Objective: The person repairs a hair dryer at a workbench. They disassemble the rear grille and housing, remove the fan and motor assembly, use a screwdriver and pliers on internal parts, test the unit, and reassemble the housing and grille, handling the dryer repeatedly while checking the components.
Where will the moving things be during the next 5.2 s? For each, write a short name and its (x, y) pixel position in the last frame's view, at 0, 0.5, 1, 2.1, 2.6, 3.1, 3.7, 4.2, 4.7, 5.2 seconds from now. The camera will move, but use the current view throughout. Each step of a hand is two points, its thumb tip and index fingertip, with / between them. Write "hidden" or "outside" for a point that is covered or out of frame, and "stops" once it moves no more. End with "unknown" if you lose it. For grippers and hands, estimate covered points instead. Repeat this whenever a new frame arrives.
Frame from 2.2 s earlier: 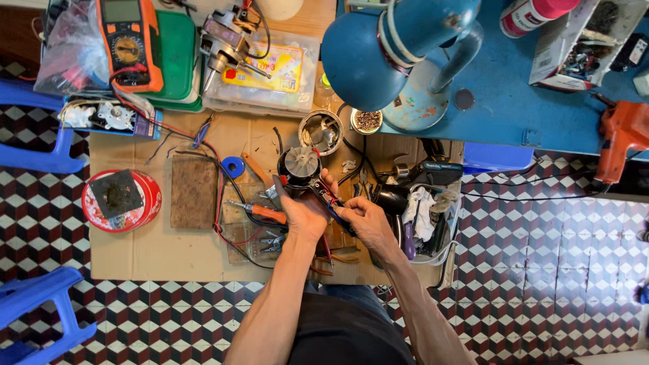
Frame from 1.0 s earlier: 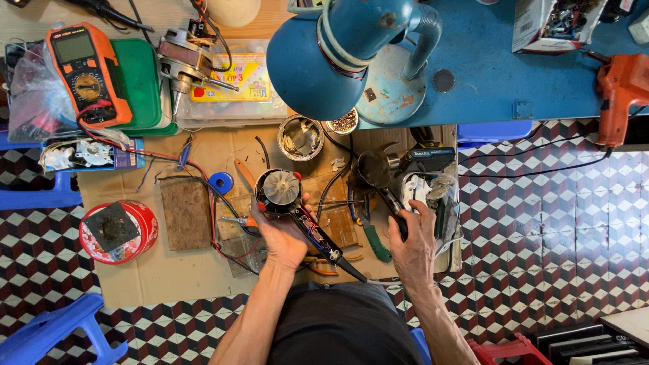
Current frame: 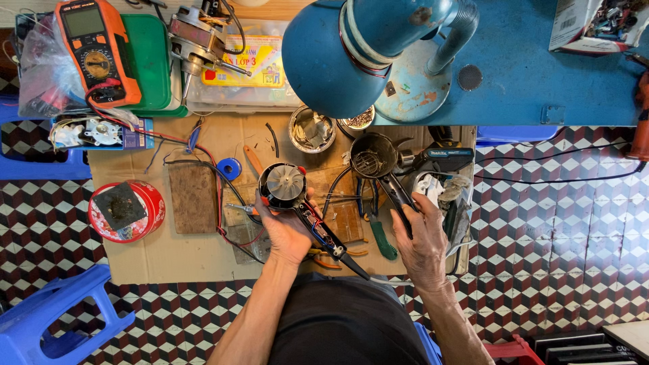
black rear housing with grille: (378, 165) (350, 164) (336, 166) (339, 189) (333, 192) (338, 189) stops
right hand: (391, 218)/(400, 209) (380, 217)/(387, 202) (372, 218)/(380, 201) (362, 235)/(377, 205) (370, 242)/(377, 226) (374, 243)/(372, 224) (374, 238)/(375, 222) (369, 234)/(354, 206) (365, 228)/(356, 209) (363, 227)/(359, 208)

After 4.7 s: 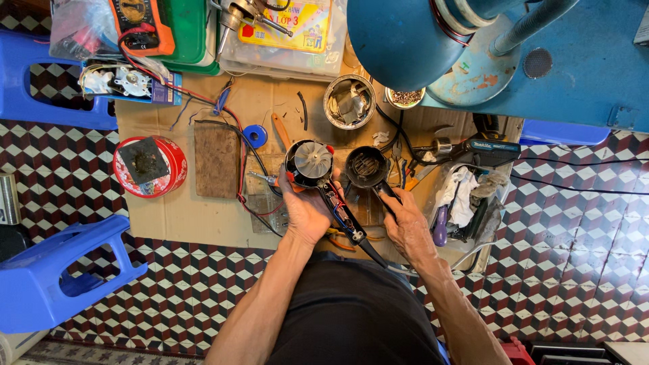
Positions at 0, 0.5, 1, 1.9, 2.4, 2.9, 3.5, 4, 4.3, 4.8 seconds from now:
hair dryer body with fan and wiring: (313, 171) (316, 170) (334, 147) (371, 106) (362, 107) (361, 90) stops
black rear housing with grille: (369, 172) (370, 173) (427, 166) (491, 167) (497, 164) (473, 176) (359, 186) (278, 179) (273, 184) (282, 175)
metal tweezers: hidden hidden hidden hidden hidden hidden hidden hidden (388, 193) (369, 182)
left hand: (280, 168)/(324, 161) (283, 165)/(324, 157) (296, 139)/(344, 136) (328, 95)/(386, 89) (323, 97)/(380, 87) (322, 90)/(381, 98) (311, 161)/(353, 164) (236, 163)/(283, 153) (234, 167)/(283, 161) (249, 153)/(291, 152)
right hand: (389, 213)/(382, 194) (387, 213)/(386, 193) (427, 217)/(439, 196) (476, 224)/(496, 207) (483, 224)/(504, 209) (469, 243)/(496, 222) (381, 240)/(391, 215) (365, 237)/(369, 220) (398, 206)/(401, 207) (387, 200)/(394, 198)

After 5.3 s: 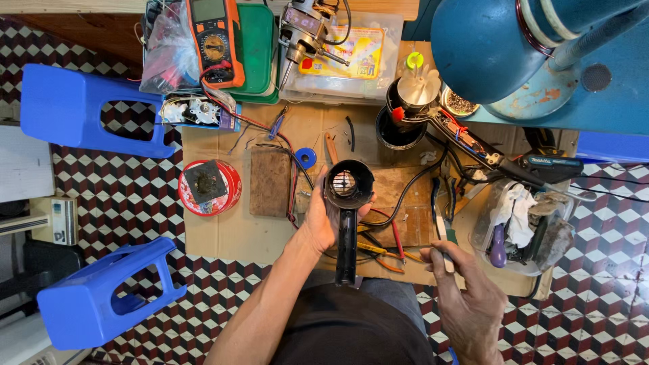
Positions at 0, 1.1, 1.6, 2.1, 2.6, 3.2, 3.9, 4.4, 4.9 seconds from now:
black rear housing with grille: (348, 194) (362, 195) (363, 202) (362, 198) (351, 196) (340, 195) (296, 198) (325, 189) (344, 189)
metal tweezers: (442, 243) (375, 192) (383, 193) (388, 195) (431, 196) (436, 190) (385, 173) (400, 194) (391, 193)
left hand: (322, 164)/(363, 173) (347, 165)/(370, 178) (351, 169)/(371, 182) (344, 166)/(370, 178) (330, 168)/(362, 177) (319, 171)/(352, 175) (270, 181)/(306, 178) (298, 163)/(333, 169) (323, 158)/(355, 170)
right hand: (432, 259)/(439, 238) (378, 202)/(371, 184) (377, 201)/(374, 184) (389, 201)/(393, 186) (447, 196)/(448, 192) (452, 190)/(453, 186) (390, 175)/(393, 170) (393, 193)/(396, 185) (387, 199)/(392, 188)

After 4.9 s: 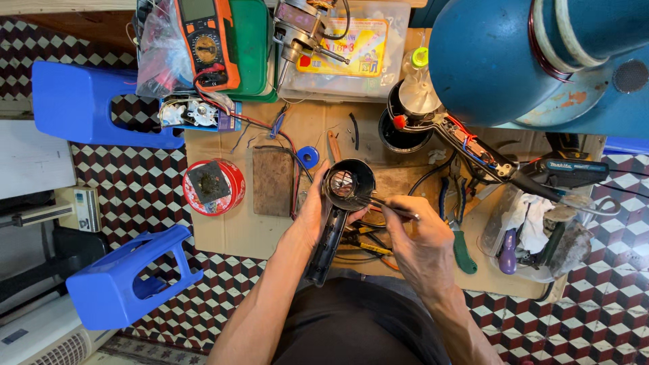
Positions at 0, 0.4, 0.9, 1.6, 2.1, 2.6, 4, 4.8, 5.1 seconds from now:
hair dryer body with fan and wiring: (420, 113) (420, 113) (420, 113) (420, 113) (420, 113) (420, 113) (416, 109) (416, 138) (422, 137)
black rear housing with grille: (346, 194) (350, 195) (350, 198) (353, 206) (356, 209) (362, 213) (351, 153) stops
metal tweezers: (390, 207) (382, 203) (388, 202) (391, 216) (399, 222) (391, 198) (503, 190) (489, 174) (497, 184)
left hand: (323, 162)/(357, 174) (327, 170)/(356, 179) (329, 168)/(365, 181) (341, 172)/(366, 188) (343, 174)/(375, 194) (344, 183)/(371, 189) (433, 137)/(395, 73) (421, 159)/(401, 101) (427, 158)/(403, 102)
right hand: (386, 213)/(392, 202) (377, 204)/(381, 196) (386, 207)/(391, 196) (391, 224)/(388, 209) (398, 229)/(402, 215) (388, 197)/(395, 194) (508, 200)/(525, 188) (486, 182)/(497, 174) (490, 186)/(506, 177)

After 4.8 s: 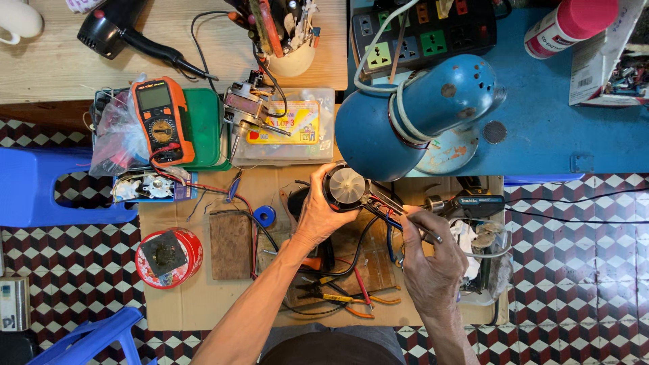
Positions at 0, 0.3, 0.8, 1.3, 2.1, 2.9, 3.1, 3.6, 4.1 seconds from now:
hair dryer body with fan and wiring: (350, 192) (354, 190) (360, 194) (352, 203) (352, 207) (362, 194) (362, 191) (359, 185) (359, 181)
black rear housing with grille: (303, 209) (303, 209) (303, 209) (303, 209) (303, 209) (303, 209) (303, 209) (303, 209) (321, 221)
metal tweezers: (406, 216) (413, 223) (402, 263) (363, 241) hidden (364, 246) stops
left hand: (359, 208)/(335, 163) (364, 207)/(337, 163) (370, 211)/(340, 168) (363, 220)/(330, 178) (364, 220)/(329, 180) (366, 213)/(339, 168) (370, 207)/(338, 162) (365, 205)/(343, 148) (363, 206)/(346, 149)
right hand: (406, 222)/(412, 215) (410, 226)/(419, 217) (393, 259)/(399, 249) (361, 248)/(366, 245) (359, 249)/(364, 250) (360, 262)/(365, 247) (325, 273)/(326, 259) (346, 253)/(353, 248) (330, 239)/(333, 229)

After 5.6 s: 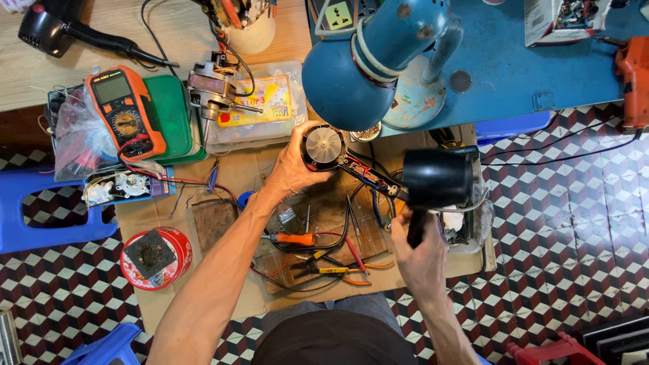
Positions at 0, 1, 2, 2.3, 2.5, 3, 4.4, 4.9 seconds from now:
hair dryer body with fan and wiring: (328, 151) (328, 154) (323, 155) (325, 152) (326, 151) (324, 153) (320, 200) (328, 211)
black rear housing with grille: (434, 185) (427, 161) (333, 147) (334, 141) (335, 140) (333, 143) (325, 232) (336, 246)
left hand: (332, 172)/(317, 120) (332, 175)/(317, 121) (336, 171)/(314, 118) (335, 172)/(313, 116) (335, 172)/(312, 115) (335, 173)/(315, 118) (328, 221)/(301, 187) (334, 243)/(305, 199)
right hand: (398, 225)/(401, 224) (405, 204)/(420, 192) (348, 178)/(356, 151) (347, 175)/(355, 150) (346, 174)/(354, 148) (348, 176)/(354, 150) (358, 229)/(350, 205) (343, 242)/(353, 221)

